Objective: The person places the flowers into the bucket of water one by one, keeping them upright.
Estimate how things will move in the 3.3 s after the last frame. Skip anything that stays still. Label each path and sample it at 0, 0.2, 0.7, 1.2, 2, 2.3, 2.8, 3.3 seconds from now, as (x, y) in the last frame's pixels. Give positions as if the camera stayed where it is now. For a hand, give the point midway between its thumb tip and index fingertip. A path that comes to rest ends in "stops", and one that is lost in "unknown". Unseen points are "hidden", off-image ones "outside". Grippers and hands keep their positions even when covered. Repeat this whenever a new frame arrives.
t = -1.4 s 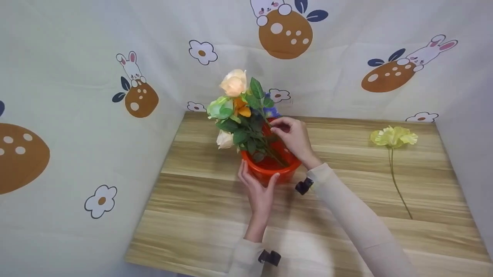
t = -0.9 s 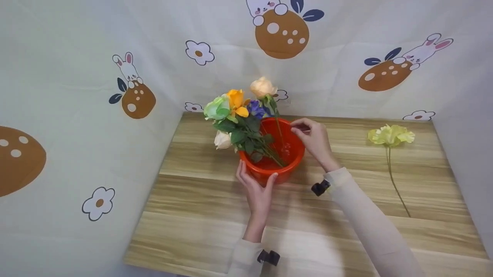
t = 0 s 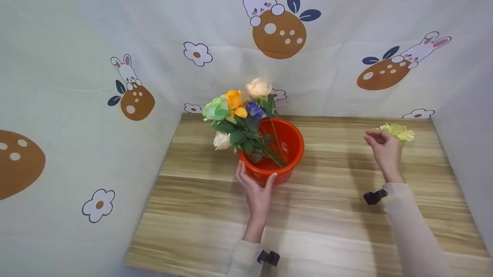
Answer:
yellow flower with long stem: (396, 133) (396, 133) (396, 133) (390, 137) (381, 120) (371, 105) (334, 77) (284, 59)
right hand: (363, 136) (376, 140) (385, 154) (385, 161) (378, 146) (368, 134) (331, 110) (287, 96)

